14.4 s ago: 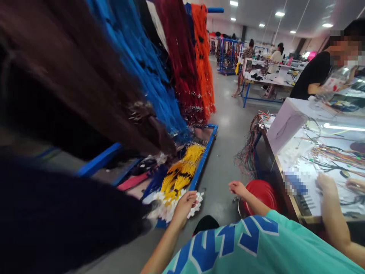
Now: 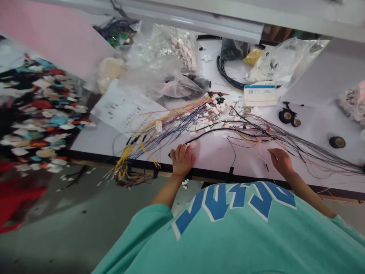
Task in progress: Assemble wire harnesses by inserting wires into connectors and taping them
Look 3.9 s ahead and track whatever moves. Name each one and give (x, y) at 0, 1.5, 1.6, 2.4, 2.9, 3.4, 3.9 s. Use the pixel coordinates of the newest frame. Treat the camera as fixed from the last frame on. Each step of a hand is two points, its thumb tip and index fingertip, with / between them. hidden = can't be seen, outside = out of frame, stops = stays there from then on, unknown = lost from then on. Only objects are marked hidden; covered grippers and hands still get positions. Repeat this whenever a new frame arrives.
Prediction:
left hand: (193, 154)/(190, 146) (219, 151)/(216, 155) (220, 160)/(216, 163) (248, 131)/(249, 133) (248, 134)/(250, 132) (255, 127)/(250, 131) (256, 121)/(253, 125)
right hand: (271, 154)/(266, 153) (263, 127)/(264, 122) (261, 131)/(262, 127) (250, 134)/(248, 134) (252, 132)/(251, 133) (254, 132)/(252, 128) (255, 128)/(255, 129)

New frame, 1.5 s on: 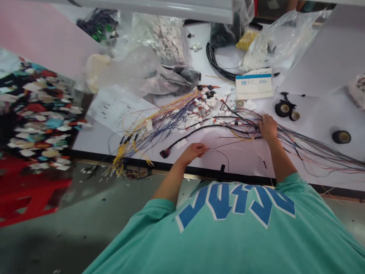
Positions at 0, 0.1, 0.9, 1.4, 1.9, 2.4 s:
multicolored wire harness with white connectors: (242, 127) (242, 129) (238, 134) (239, 134) (243, 132) (243, 130)
left hand: (209, 149)/(206, 153) (210, 159)/(206, 161) (241, 127)/(241, 130) (240, 130)/(243, 129) (247, 123)/(243, 128) (247, 117)/(245, 121)
right hand: (259, 122)/(261, 116) (256, 127)/(258, 122) (243, 130)/(241, 130) (244, 128)/(244, 129) (247, 128)/(245, 124) (247, 124)/(248, 125)

